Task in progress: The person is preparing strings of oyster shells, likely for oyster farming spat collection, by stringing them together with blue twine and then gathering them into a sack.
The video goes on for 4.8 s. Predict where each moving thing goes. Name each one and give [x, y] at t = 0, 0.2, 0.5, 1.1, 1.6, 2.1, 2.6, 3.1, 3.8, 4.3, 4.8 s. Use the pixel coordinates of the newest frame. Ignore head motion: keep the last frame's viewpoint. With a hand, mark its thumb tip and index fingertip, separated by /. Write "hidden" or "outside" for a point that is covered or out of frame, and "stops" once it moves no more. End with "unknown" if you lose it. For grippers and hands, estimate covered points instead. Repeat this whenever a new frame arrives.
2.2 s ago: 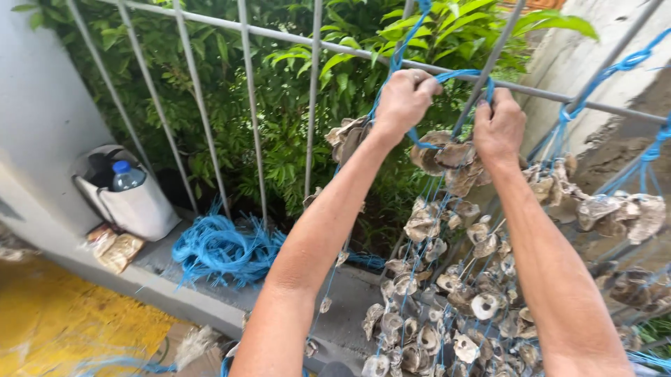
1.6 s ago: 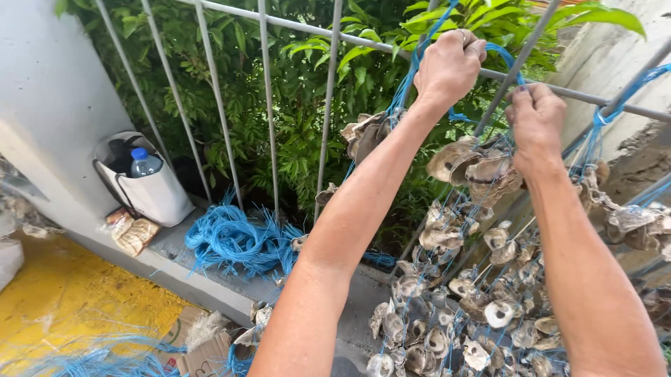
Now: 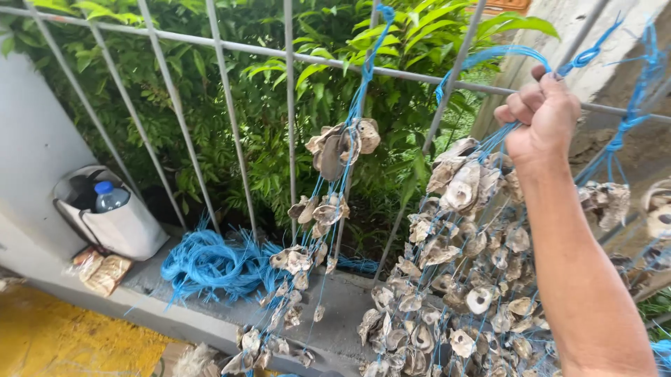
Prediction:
bunch of oyster shell strings on blue twine: [435, 257] [452, 259] [464, 257] [505, 257] [502, 256] [481, 257] [455, 254] [456, 251] [454, 242] [459, 248] [458, 239]
right hand: [552, 72]/[537, 71] [570, 66]/[556, 60] [585, 58]/[568, 55] [593, 53]/[573, 57] [588, 44]/[586, 37] [530, 80]/[525, 77] [499, 114]/[497, 115] [505, 120]/[495, 117] [501, 110]/[493, 94] [510, 107]/[501, 107] [520, 104]/[519, 95]

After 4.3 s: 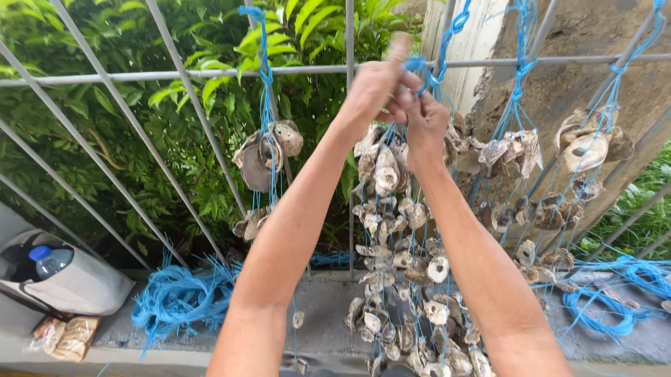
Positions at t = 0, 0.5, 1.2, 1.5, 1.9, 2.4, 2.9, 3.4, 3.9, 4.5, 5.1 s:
bunch of oyster shell strings on blue twine: [386, 241] [386, 231] [393, 237] [391, 238] [391, 237] [386, 234] [388, 232] [389, 239] [377, 238] [347, 306] [347, 306]
left hand: [401, 43]/[413, 89] [404, 73]/[401, 75] [379, 88]/[391, 75] [384, 96]/[377, 91] [393, 31]/[396, 61] outside [394, 24]/[395, 38] [375, 193]/[351, 170] [403, 228]/[373, 190] [256, 252]/[229, 237] outside
right hand: [405, 90]/[397, 92] [411, 86]/[409, 78] [395, 101]/[391, 90] [397, 100]/[396, 94] [391, 91]/[390, 73] [394, 95]/[394, 92] [391, 128]/[394, 86] [440, 133]/[439, 118] [379, 150]/[378, 144] [309, 226]/[305, 206] [365, 294]/[356, 297]

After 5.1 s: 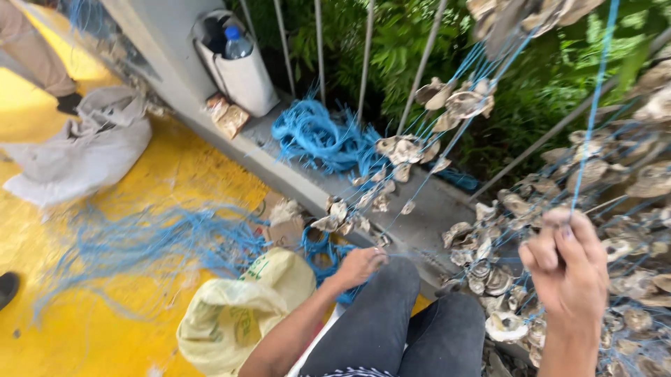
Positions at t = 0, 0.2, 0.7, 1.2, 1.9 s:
pale yellow woven sack of shells: [243, 312] [243, 312] [245, 320] [243, 318] [263, 326]
single strand of blue twine: [571, 215] [552, 275] [560, 282] [523, 276] [505, 230]
left hand: [384, 257]/[385, 262] [342, 269]/[343, 276] [302, 321]/[301, 321] [274, 310]/[241, 309] [309, 328]/[289, 314]
right hand: [566, 229]/[554, 227] [545, 289]/[533, 283] [549, 354]/[542, 349] [505, 346]/[496, 339] [474, 354]/[467, 344]

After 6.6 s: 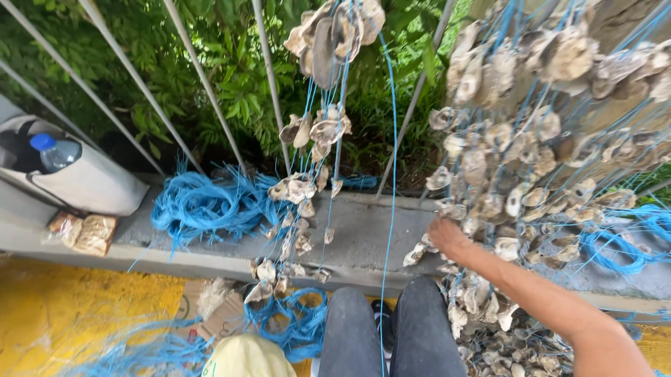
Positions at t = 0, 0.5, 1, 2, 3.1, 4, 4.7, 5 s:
bunch of oyster shell strings on blue twine: [467, 173] [478, 152] stops
pale yellow woven sack of shells: [250, 359] [250, 359] [250, 359] [250, 359] outside [470, 173] [536, 262] [485, 186]
right hand: [454, 233]/[442, 222] [413, 257]/[399, 237] outside outside [274, 366]/[275, 332] [519, 128]/[498, 110] unknown

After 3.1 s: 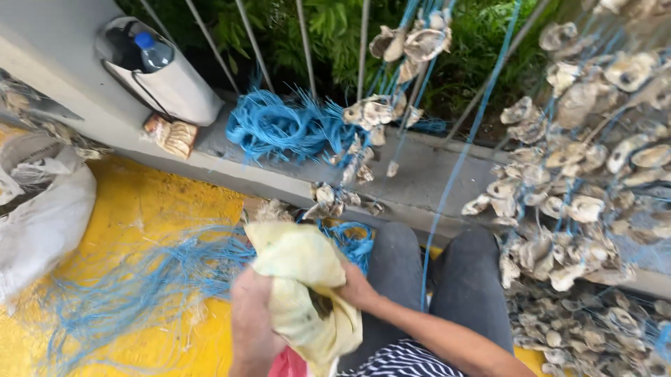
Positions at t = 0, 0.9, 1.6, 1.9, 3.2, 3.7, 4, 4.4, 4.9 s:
pale yellow woven sack of shells: [307, 293] [596, 109] [658, 219] [598, 138] [456, 184] [447, 189] [450, 193] [459, 189] [456, 189]
left hand: [256, 267]/[273, 247] outside outside outside [479, 168]/[455, 152] [415, 130]/[423, 134] [432, 128]/[438, 134] [430, 131]/[425, 123] [448, 260]/[450, 247]
right hand: [323, 280]/[327, 252] outside/[650, 42] unknown

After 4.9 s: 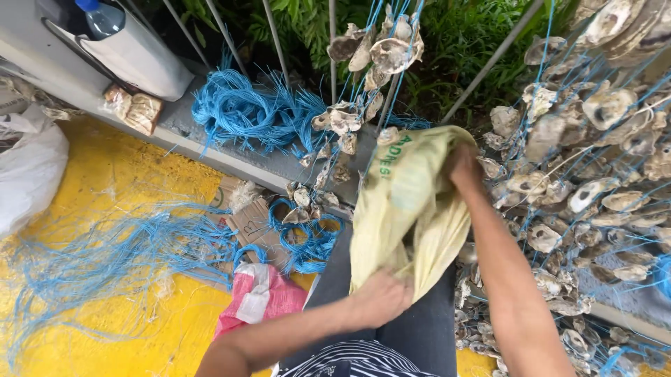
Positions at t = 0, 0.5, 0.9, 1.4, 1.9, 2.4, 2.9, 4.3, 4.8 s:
pale yellow woven sack of shells: [411, 209] [413, 213] [415, 208] [401, 211] [444, 189] [406, 190] [468, 198] [397, 182] [395, 186]
left hand: [396, 283]/[401, 268] [399, 227]/[403, 203] [349, 206]/[338, 174] [392, 281]/[357, 241] [405, 257]/[405, 219] [379, 228]/[373, 189] [398, 212]/[399, 165] [348, 186]/[343, 151] [350, 195]/[352, 178]
right hand: [438, 155]/[443, 139] [417, 207]/[429, 161] [450, 216]/[442, 194] [405, 170]/[409, 149] [501, 126]/[498, 115] [455, 151]/[454, 136] [537, 156]/[547, 145] [354, 203]/[352, 182] [406, 178]/[407, 167]

